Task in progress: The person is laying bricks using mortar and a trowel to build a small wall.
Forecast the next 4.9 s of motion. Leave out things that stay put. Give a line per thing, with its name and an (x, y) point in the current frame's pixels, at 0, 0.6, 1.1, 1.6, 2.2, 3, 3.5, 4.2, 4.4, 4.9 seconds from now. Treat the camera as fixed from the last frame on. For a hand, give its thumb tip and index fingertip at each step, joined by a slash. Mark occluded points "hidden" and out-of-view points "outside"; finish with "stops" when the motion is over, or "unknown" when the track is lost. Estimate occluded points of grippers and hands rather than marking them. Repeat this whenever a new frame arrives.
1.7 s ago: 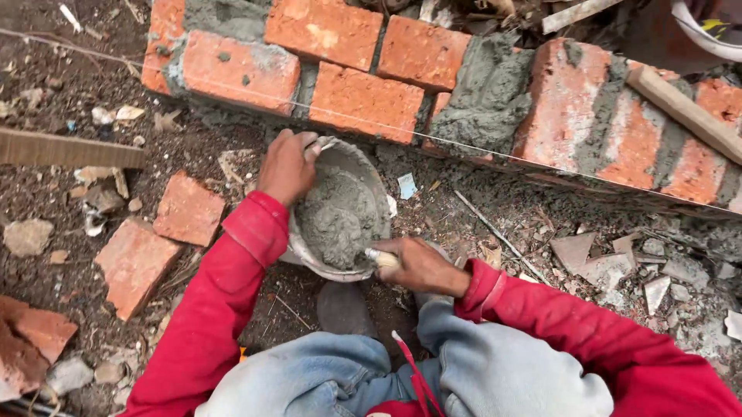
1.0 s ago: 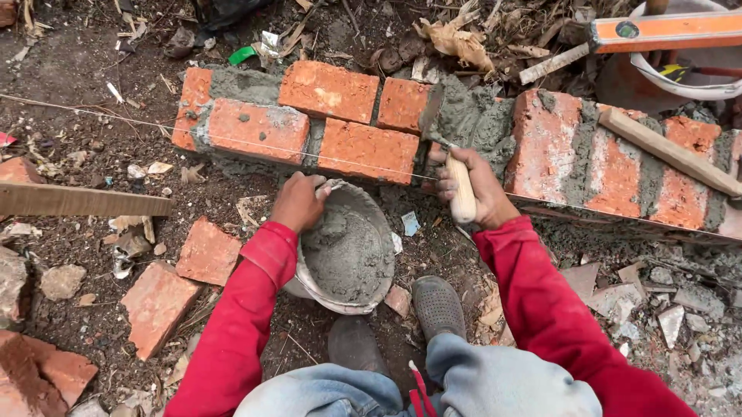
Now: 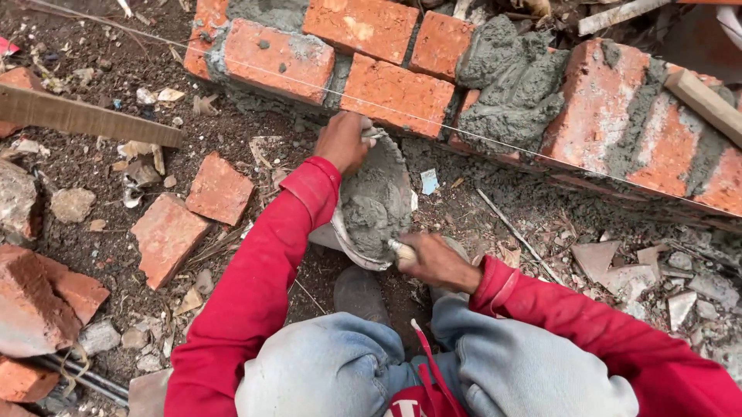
mortar bucket: (369, 199) (374, 193) (366, 203) (363, 219) (368, 199) (366, 191) (372, 190) (367, 188) (370, 190) (377, 181)
wooden-handled trowel: (392, 243) (513, 164) (460, 199) (399, 257) (545, 109) (469, 92) (456, 90) (523, 50) (525, 62) (526, 97)
left hand: (371, 141)/(368, 127) (379, 127)/(373, 118) (368, 136)/(364, 126) (366, 156)/(360, 145) (360, 115)/(357, 121) (361, 114)/(358, 112) (363, 111)/(360, 109) (363, 113)/(360, 112) (365, 113)/(362, 112) (379, 104)/(373, 101)
right hand: (405, 262)/(400, 241) (509, 202)/(505, 189) (484, 228)/(477, 223) (416, 265)/(407, 249) (567, 156)/(569, 124) (475, 84)/(457, 106) (469, 84)/(454, 105) (551, 101)/(554, 90) (534, 113)/(544, 102) (528, 94)/(521, 102)

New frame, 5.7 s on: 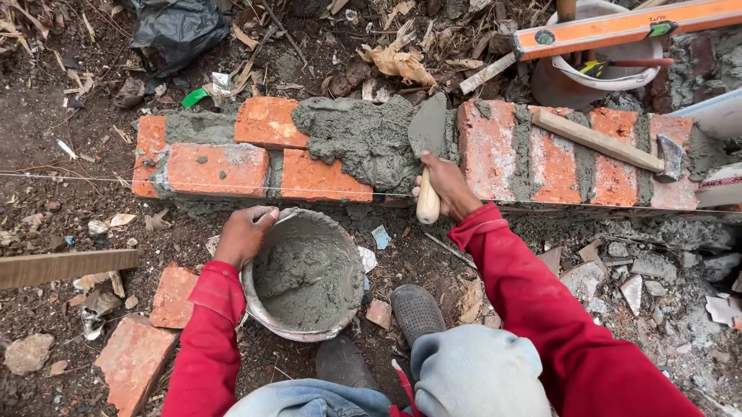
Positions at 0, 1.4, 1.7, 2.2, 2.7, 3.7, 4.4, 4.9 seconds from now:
mortar bucket: (303, 275) (306, 284) (307, 285) (308, 294) (291, 315) (295, 298) (294, 295) (301, 313)
wooden-handled trowel: (428, 153) (431, 251) (454, 250) (387, 229) (310, 265) (360, 186) (394, 261) (321, 258)
left hand: (276, 214)/(273, 212) (280, 227)/(278, 227) (279, 231)/(279, 230) (275, 239)/(275, 240) (269, 269)/(265, 275) (257, 252)/(257, 257) (253, 250)/(254, 252) (269, 262)/(267, 269)
right hand: (426, 161)/(419, 170) (448, 268)/(459, 280) (461, 268)/(467, 284) (390, 232)/(393, 245) (333, 269)/(328, 261) (381, 205)/(381, 191) (400, 266)/(400, 271) (353, 260)/(342, 251)

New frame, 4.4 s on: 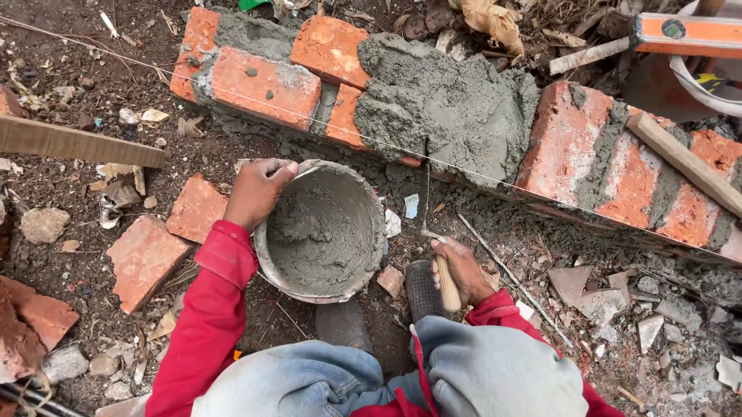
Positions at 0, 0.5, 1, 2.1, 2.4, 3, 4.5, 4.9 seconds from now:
mortar bucket: (320, 232) (320, 251) (315, 238) (320, 198) (328, 185) (325, 197) (320, 200) (315, 195)
wooden-handled trowel: (431, 235) (360, 202) (346, 267) (387, 137) (339, 170) (354, 211) outside (390, 36)
left hand: (294, 167)/(292, 168) (305, 186)/(299, 190) (308, 185)/(299, 176) (278, 125)/(282, 128) (315, 124)/(314, 124) (323, 131)/(320, 131) (282, 132)/(280, 132) (284, 132)/(282, 132)
right hand: (435, 243)/(433, 247) (392, 219)/(384, 204) (366, 277)/(358, 273) (428, 179)/(410, 148) (364, 200)/(369, 193) (380, 225)/(380, 213) (430, 56)/(439, 29) (419, 65)/(435, 48)

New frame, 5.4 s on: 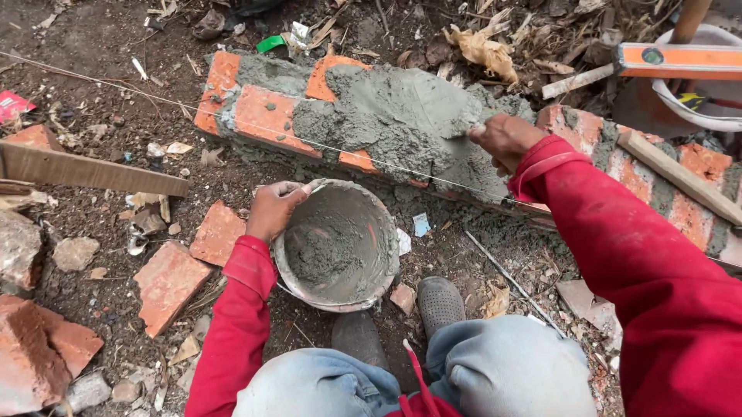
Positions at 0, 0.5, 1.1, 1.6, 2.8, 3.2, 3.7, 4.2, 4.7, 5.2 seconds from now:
mortar bucket: (336, 246) (340, 251) (333, 267) (329, 280) (278, 286) (290, 275) (301, 257) (300, 254) (306, 256) (335, 252)
wooden-handled trowel: (458, 118) (398, 138) (381, 227) (354, 247) (353, 234) (364, 223) (459, 268) (413, 254) (500, 194) (486, 229)
left hand: (308, 190)/(306, 192) (314, 195)/(309, 196) (305, 216)/(303, 218) (322, 232)/(318, 227) (210, 264)/(218, 259) (230, 242)/(236, 240) (242, 223)/(246, 218) (243, 222)/(243, 219) (244, 226)/(240, 222) (203, 305)/(183, 301)
right hand: (470, 131)/(484, 150) (402, 131)/(400, 152) (404, 235)/(399, 224) (376, 273)/(367, 259) (376, 242)/(355, 246) (376, 255)/(384, 248) (456, 302)/(461, 308) (417, 288)/(422, 295) (501, 196)/(492, 212) (436, 199)/(442, 211)

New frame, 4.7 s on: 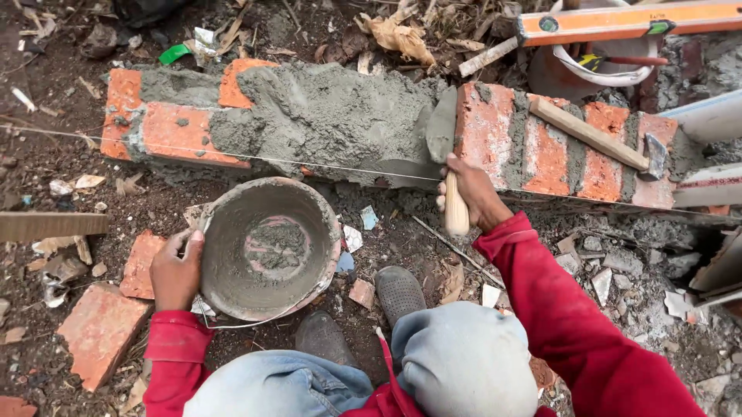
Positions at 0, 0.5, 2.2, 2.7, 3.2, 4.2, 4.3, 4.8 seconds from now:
mortar bucket: (268, 249) (304, 241) stops
wooden-handled trowel: (448, 156) (432, 199) (349, 238) stops
dark red brick: outside outside (474, 109) (464, 124) (468, 133) (451, 124) (447, 125) (452, 120)
orange brick: outside outside hidden hidden hidden (409, 72) (406, 76) (401, 87)
left hand: (193, 229)/(187, 226) (164, 320)/(139, 321) unknown
right hand: (450, 158)/(444, 175) (390, 170)/(398, 181) (449, 116)/(492, 83) (457, 115)/(478, 73) (454, 129)/(463, 96) (468, 156)/(460, 111) (465, 156)/(459, 111) (444, 126)/(433, 73)

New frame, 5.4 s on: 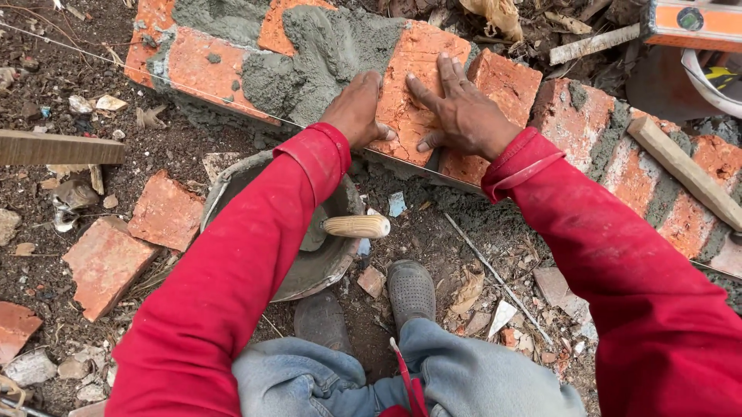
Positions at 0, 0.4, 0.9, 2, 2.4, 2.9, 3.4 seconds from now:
mortar bucket: (284, 229) (284, 229) (284, 229) (220, 275) (192, 317) (196, 306) (201, 298)
wooden-handled trowel: (336, 227) (336, 227) (336, 227) (278, 219) (290, 193) (274, 133) (273, 109)
orange brick: (417, 90) (414, 94) (390, 112) (352, 86) stops
left hand: (395, 138)/(375, 77) (393, 141)/(374, 80) (178, 293)/(146, 264) (158, 292)/(134, 268) (103, 356)/(89, 338) (112, 341)/(91, 328) (116, 330)/(94, 317)
right hand: (418, 153)/(408, 70) (422, 157)/(406, 78) (412, 166)/(382, 91) (292, 262)/(283, 237) (280, 230)/(280, 229) (248, 147)/(250, 154) (248, 123)/(244, 130)

